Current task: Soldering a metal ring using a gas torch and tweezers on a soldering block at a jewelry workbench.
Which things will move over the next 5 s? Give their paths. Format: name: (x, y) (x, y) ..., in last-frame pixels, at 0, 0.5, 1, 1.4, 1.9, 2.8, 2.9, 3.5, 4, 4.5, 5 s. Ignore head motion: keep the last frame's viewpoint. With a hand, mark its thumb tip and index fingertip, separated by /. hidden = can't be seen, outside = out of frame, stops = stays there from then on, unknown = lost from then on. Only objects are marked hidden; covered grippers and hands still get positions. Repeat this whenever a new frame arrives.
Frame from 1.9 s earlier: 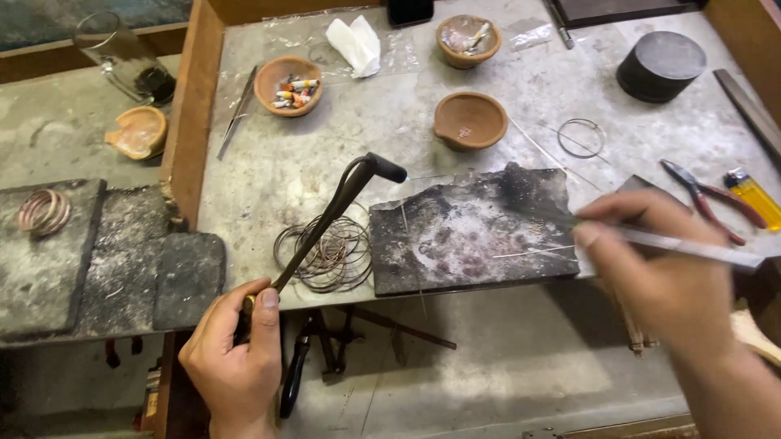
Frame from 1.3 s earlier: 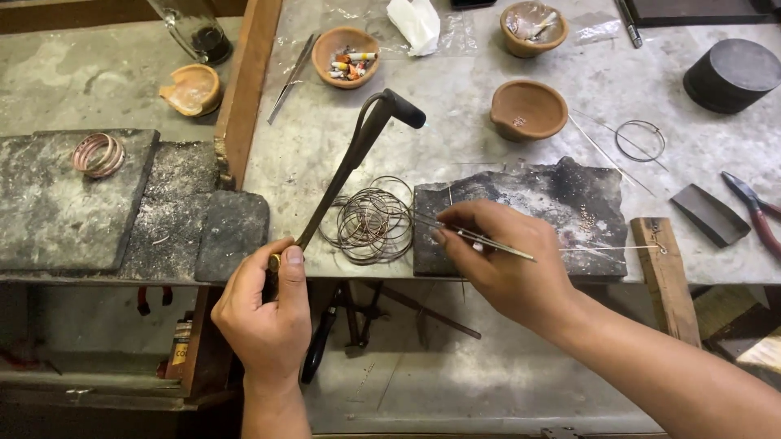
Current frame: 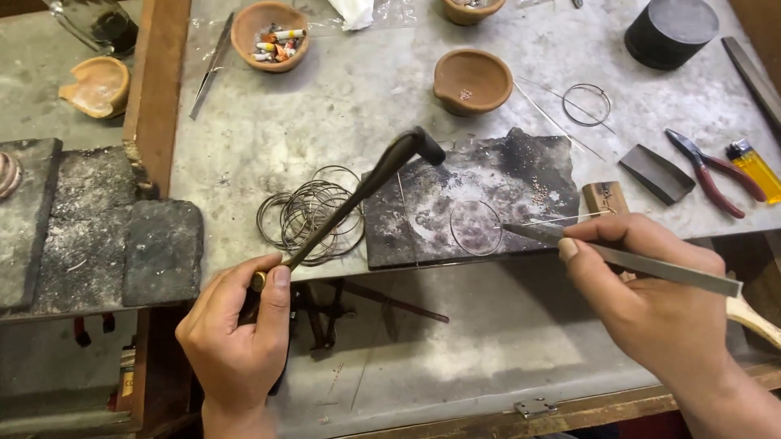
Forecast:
gas torch: (342, 213) (359, 224) (361, 222) (358, 222) (359, 222) (363, 223) (369, 227) (375, 226) (388, 230) (392, 238) (392, 243)
long steel tweezers: (622, 259) (652, 248) (642, 236) (639, 229) (648, 251) (617, 278) (611, 277) (592, 276) (588, 282) (599, 283) (604, 276)
silver solder wire: (564, 219) (564, 219) (564, 219) (564, 219) (545, 234) (522, 200) (522, 184) (537, 166) (557, 164) (559, 171) (561, 169)
left hand: (279, 268)/(276, 259) (295, 271)/(293, 263) (293, 271)/(292, 263) (291, 269)/(290, 264) (292, 270)/(291, 262) (296, 269)/(293, 261) (302, 271)/(299, 262) (310, 270)/(306, 262) (329, 270)/(321, 264) (324, 277)/(318, 268) (322, 278)/(313, 271)
right hand: (569, 241)/(569, 236) (606, 242)/(609, 229) (598, 241)/(597, 228) (600, 244)/(594, 223) (592, 259)/(588, 238) (576, 268)/(578, 260) (578, 264)/(584, 255) (569, 259)/(580, 254) (566, 264)/(574, 264) (576, 263)/(585, 265) (584, 259)/(594, 260)

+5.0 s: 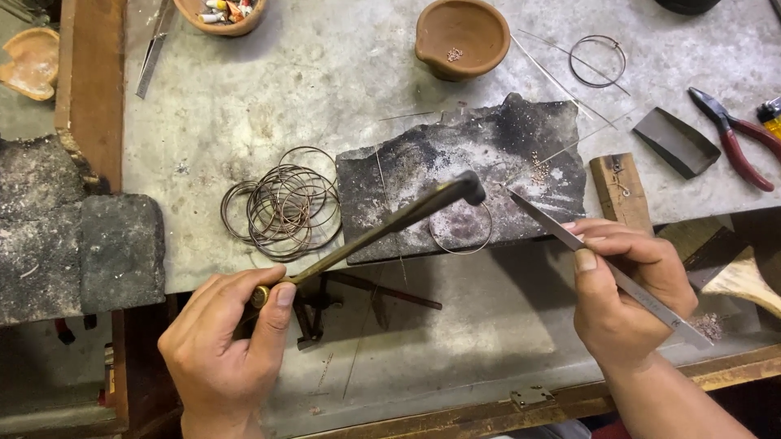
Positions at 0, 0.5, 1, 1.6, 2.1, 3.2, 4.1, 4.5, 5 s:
gas torch: (369, 238) (360, 229) (362, 229) (367, 230) (361, 228) (356, 227) (370, 234) (367, 230) (337, 222)
long steel tweezers: (610, 267) (611, 267) (604, 271) (605, 271) (600, 271) (592, 273) (591, 273) (593, 272) (642, 303)
silver solder wire: (564, 150) (562, 150) (561, 153) (566, 149) (558, 151) (556, 148) (556, 146) (557, 147) (564, 188)
left hand: (288, 282)/(279, 274) (280, 279)/(265, 273) (285, 276)/(274, 272) (290, 276)/(280, 270) (283, 277)/(275, 266) (281, 277)/(274, 264) (291, 280)/(284, 269) (289, 276)/(283, 268) (261, 279)/(257, 265)
right hand: (587, 247)/(599, 248) (590, 248)/(601, 248) (582, 251)/(591, 251) (581, 250)/(591, 251) (577, 252)/(587, 253) (567, 252)/(577, 252) (565, 251)/(576, 253) (569, 252)/(577, 252) (604, 269)/(604, 267)

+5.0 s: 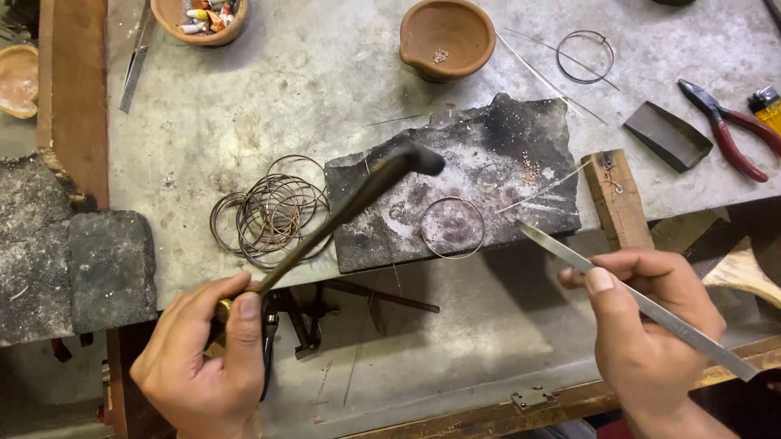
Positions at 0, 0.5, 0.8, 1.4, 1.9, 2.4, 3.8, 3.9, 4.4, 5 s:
gas torch: (325, 229) (324, 231) (320, 227) (316, 223) (317, 222) (318, 223) (320, 225) (320, 225) (326, 229) (353, 245)
long steel tweezers: (637, 299) (598, 321) (624, 314) (677, 260) (666, 262) (663, 261) (663, 257) (664, 258) (665, 265) (618, 261)
left hand: (248, 292)/(244, 277) (245, 293)/(243, 278) (243, 288)/(241, 276) (242, 284)/(239, 275) (241, 286)/(240, 275) (241, 286)/(240, 275) (244, 287)/(240, 276) (243, 287)/(240, 276) (246, 288)/(244, 279) (272, 293)/(268, 281)
right hand: (597, 265)/(598, 263) (577, 314)/(567, 296) (588, 318)/(587, 286) (643, 240)/(650, 236) (634, 241)/(644, 233) (628, 243)/(644, 234) (627, 237)/(641, 226) (625, 239)/(641, 228) (628, 247)/(637, 235) (569, 241)/(575, 236)

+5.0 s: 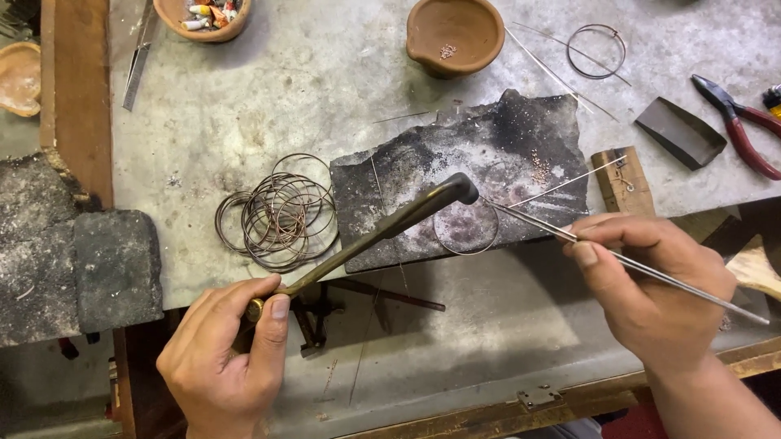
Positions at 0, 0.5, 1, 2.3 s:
long steel tweezers: (628, 262) (627, 239) (614, 238) (628, 263)
right hand: (579, 242)/(585, 237) (580, 215)/(582, 215) (569, 217)/(571, 213) (591, 246)/(597, 240)

